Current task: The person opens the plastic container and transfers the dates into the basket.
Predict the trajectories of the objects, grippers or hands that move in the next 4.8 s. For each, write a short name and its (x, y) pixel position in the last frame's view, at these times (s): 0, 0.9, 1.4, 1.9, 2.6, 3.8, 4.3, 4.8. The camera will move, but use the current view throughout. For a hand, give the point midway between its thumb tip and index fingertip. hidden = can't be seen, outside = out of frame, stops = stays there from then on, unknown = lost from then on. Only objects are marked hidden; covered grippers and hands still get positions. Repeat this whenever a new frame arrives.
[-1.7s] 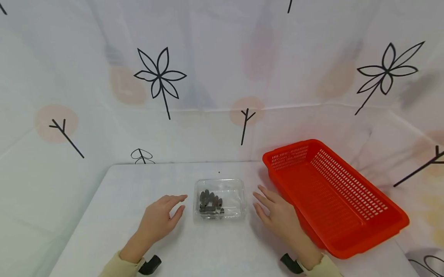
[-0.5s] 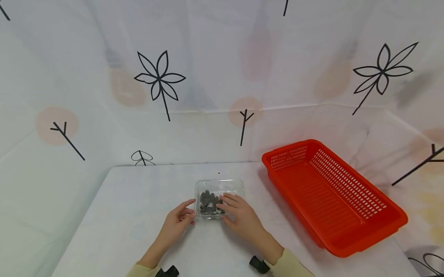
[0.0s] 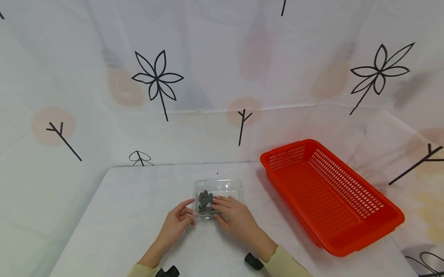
right hand: (220, 213) (212, 212) (211, 210) (212, 209) (212, 204) (221, 207) (235, 207) (240, 207)

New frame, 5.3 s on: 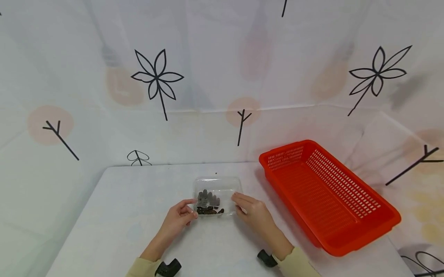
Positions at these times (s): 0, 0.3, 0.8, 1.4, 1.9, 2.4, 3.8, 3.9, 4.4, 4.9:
right hand: (241, 203) (242, 196) (248, 190) (244, 197) (244, 196) (239, 186) (218, 202) (218, 204) (217, 208) (217, 207)

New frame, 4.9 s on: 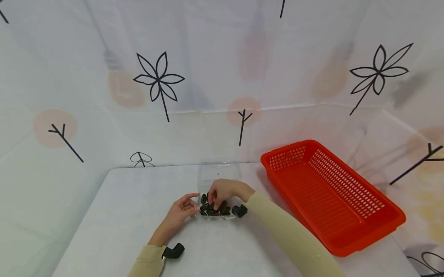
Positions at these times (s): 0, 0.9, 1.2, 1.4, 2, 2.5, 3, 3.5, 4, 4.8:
dark brown date: (214, 199) (224, 191) (242, 180) (257, 174) (294, 174) (308, 181) (310, 186) stops
right hand: (219, 208) (230, 194) (247, 183) (263, 176) (300, 177) (316, 184) (319, 185) (313, 173) (292, 165) (246, 181)

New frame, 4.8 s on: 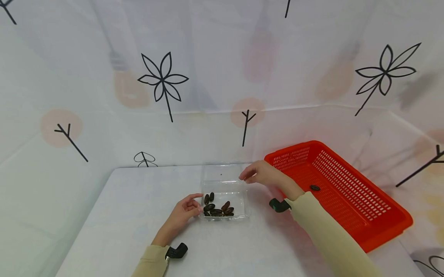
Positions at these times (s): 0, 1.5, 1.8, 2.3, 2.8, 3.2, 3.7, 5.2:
long reddish-brown date: (225, 205) (224, 207) (224, 208) (225, 207) (226, 201) (231, 195) (246, 182) (305, 183)
right hand: (249, 181) (231, 209) (231, 210) (230, 208) (230, 201) (235, 194) (250, 181) (310, 183)

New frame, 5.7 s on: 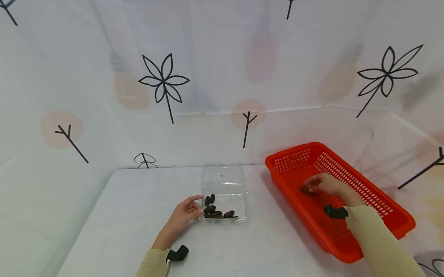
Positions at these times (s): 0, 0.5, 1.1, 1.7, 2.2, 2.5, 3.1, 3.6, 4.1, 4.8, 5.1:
plump brown date: (229, 214) (229, 214) (229, 214) (229, 214) (229, 214) (229, 214) (229, 215) (227, 212) (227, 204) (232, 194) (239, 185)
right hand: (315, 189) (311, 179) (287, 171) (247, 184) (233, 197) (230, 203) (235, 216) (233, 214) (231, 205) (237, 195) (244, 186)

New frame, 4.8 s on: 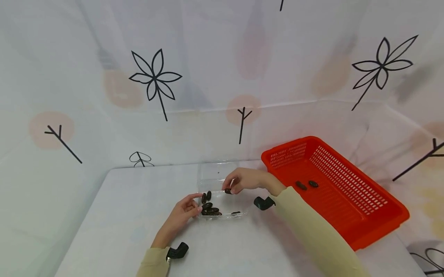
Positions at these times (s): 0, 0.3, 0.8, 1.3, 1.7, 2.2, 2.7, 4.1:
plump brown date: (228, 191) (234, 182) (261, 170) (289, 169) (299, 170) (303, 178) stops
right hand: (233, 192) (240, 183) (266, 170) (295, 169) (305, 172) (309, 180) (310, 178) (278, 168)

